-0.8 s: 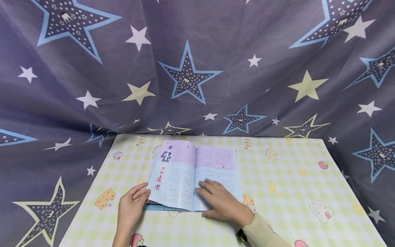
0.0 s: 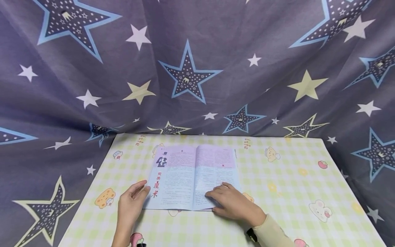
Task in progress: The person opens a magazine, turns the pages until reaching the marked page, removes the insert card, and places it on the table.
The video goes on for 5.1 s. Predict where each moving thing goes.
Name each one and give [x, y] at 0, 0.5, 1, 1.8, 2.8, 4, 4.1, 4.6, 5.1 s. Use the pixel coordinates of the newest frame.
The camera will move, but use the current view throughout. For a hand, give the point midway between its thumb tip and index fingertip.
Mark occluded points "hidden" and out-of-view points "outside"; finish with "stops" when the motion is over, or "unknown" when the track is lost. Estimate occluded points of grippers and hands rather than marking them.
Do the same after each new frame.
left hand: [144, 182] [150, 181] [164, 179] [201, 184] [168, 193] [141, 186] [142, 186] [146, 184] [148, 183]
right hand: [204, 201] [222, 195] [221, 181] [212, 174] [219, 166] [209, 161] [209, 162] [208, 165] [210, 162]

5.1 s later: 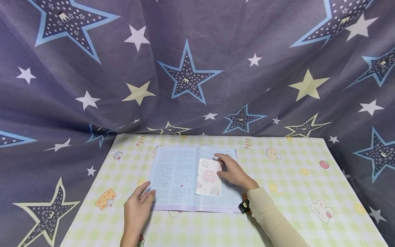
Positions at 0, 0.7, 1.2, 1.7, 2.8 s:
white card with pink cartoon: [209, 177] [211, 175] [217, 174] [234, 172] [268, 176]
right hand: [211, 163] [216, 158] [222, 157] [240, 155] [266, 157]

